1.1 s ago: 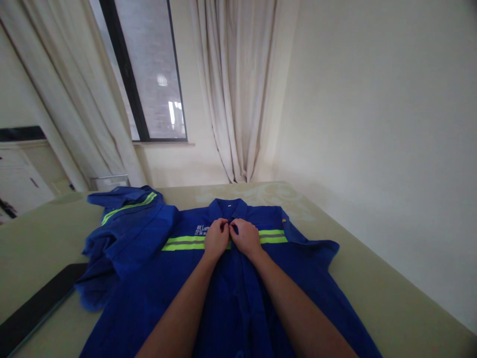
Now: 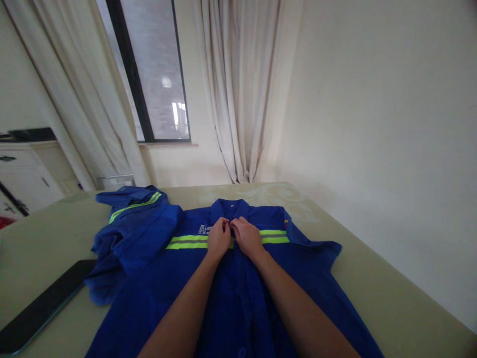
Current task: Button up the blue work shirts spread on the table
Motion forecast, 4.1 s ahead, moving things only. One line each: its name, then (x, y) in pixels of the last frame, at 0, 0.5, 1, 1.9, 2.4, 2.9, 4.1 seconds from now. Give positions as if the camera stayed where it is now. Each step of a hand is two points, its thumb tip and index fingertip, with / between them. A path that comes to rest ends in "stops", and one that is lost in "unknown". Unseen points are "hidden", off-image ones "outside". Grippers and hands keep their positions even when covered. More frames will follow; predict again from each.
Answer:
blue work shirt with reflective stripes: (235, 278) (235, 278) (235, 279) (244, 289) (235, 294) (192, 243) (162, 233)
left hand: (227, 223)/(230, 223) (228, 222)/(232, 222) (227, 222)/(232, 222) (234, 240)/(237, 240) (238, 330)/(254, 308) (144, 185)/(147, 172) (173, 252)/(178, 237)
right hand: (232, 225)/(230, 227) (234, 223)/(232, 226) (233, 224)/(234, 226) (294, 233)/(297, 223) (288, 241)/(287, 218) (292, 243)/(287, 230) (250, 245)/(250, 251)

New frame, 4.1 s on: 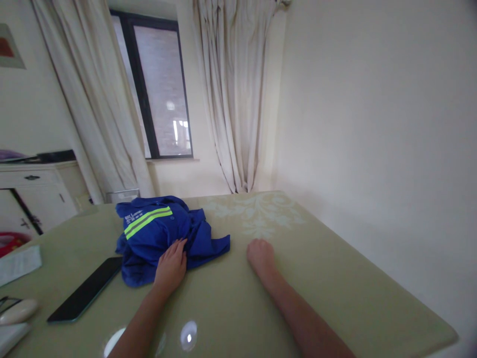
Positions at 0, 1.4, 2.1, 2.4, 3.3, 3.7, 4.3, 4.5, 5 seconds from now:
blue work shirt with reflective stripes: (173, 236) (230, 275) (233, 283) (228, 291) (223, 287) (216, 284) (212, 268) (213, 269) (208, 273)
left hand: (182, 251)/(186, 240) (184, 272)/(193, 274) (185, 242)/(183, 238) (185, 252)/(175, 239) (206, 260)/(211, 247) (222, 268)/(223, 261) (213, 232)/(214, 232) (214, 231)/(216, 233) (219, 337)/(226, 300)
right hand: (247, 244)/(247, 250) (253, 229)/(249, 230) (271, 221)/(271, 222) (280, 219)/(274, 225) (262, 231)/(264, 237) (256, 231)/(253, 230) (282, 220)/(278, 212) (275, 227)/(282, 209) (277, 237)/(270, 234)

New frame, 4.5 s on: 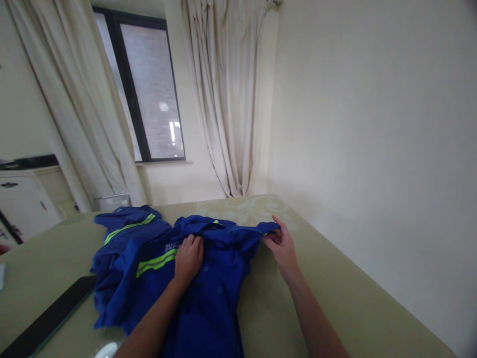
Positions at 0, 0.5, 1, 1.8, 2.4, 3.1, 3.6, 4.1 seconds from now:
blue work shirt with reflective stripes: (198, 286) (191, 291) (206, 290) (215, 305) (208, 297) (222, 278) (235, 279) (234, 281)
left hand: (201, 242)/(204, 243) outside/(211, 320) (125, 284)/(142, 281) (218, 324)/(219, 289) (217, 299)/(217, 275) (218, 256)/(216, 243) (222, 260)/(225, 245) (247, 303)/(249, 273)
right hand: (265, 238)/(272, 218) (268, 248)/(260, 245) (307, 226)/(303, 229) (256, 250)/(248, 236) (237, 236)/(231, 237) (252, 284)/(253, 259) (255, 243)/(256, 235) (309, 254)/(313, 254)

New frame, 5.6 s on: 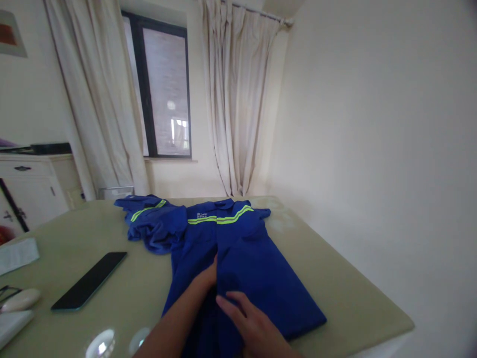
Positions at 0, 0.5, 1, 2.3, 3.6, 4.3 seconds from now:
blue work shirt with reflective stripes: (227, 262) (226, 244) (227, 239) stops
right hand: (240, 336)/(221, 303) (240, 257)/(232, 252) (243, 234)/(241, 241) (231, 247)/(226, 244) (225, 251)/(218, 247) (218, 256)/(218, 249)

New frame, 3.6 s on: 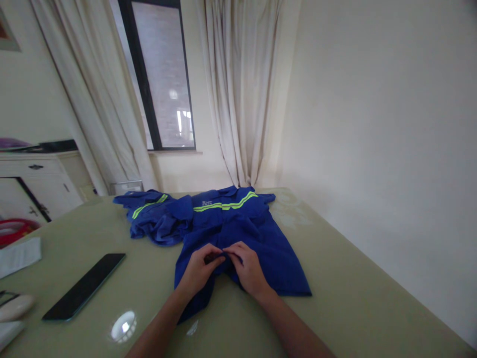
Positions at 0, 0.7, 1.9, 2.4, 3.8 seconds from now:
left hand: (225, 258)/(223, 257) (222, 255)/(224, 254) (222, 258)/(222, 256) (223, 258)/(222, 257) (196, 272)/(209, 242)
right hand: (229, 253)/(220, 249) (221, 259)/(221, 251) (224, 259)/(224, 259) (223, 260)/(224, 260) (247, 244)/(243, 245)

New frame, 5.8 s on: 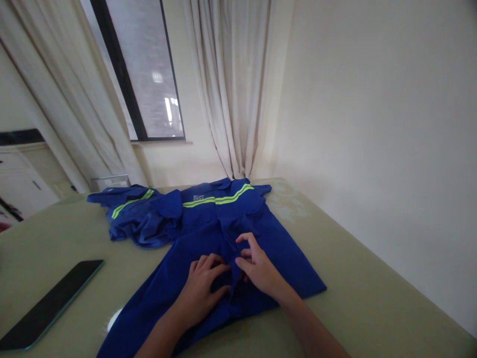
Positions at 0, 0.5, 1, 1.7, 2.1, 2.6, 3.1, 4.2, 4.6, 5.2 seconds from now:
left hand: (226, 286)/(233, 270) (220, 271)/(227, 268) (217, 269)/(221, 266) (219, 260)/(224, 260) (219, 260)/(225, 260) (217, 259)/(223, 258) (219, 260)/(225, 258) (221, 259)/(226, 256) (221, 256)/(221, 256) (200, 245)/(206, 242)
right hand: (237, 260)/(236, 244) (227, 258)/(223, 252) (227, 270)/(219, 258) (231, 261)/(232, 265) (231, 259)/(230, 260) (230, 252)/(232, 253) (229, 264)/(225, 261) (225, 261)/(226, 260) (226, 257)/(225, 260) (247, 237)/(244, 232)

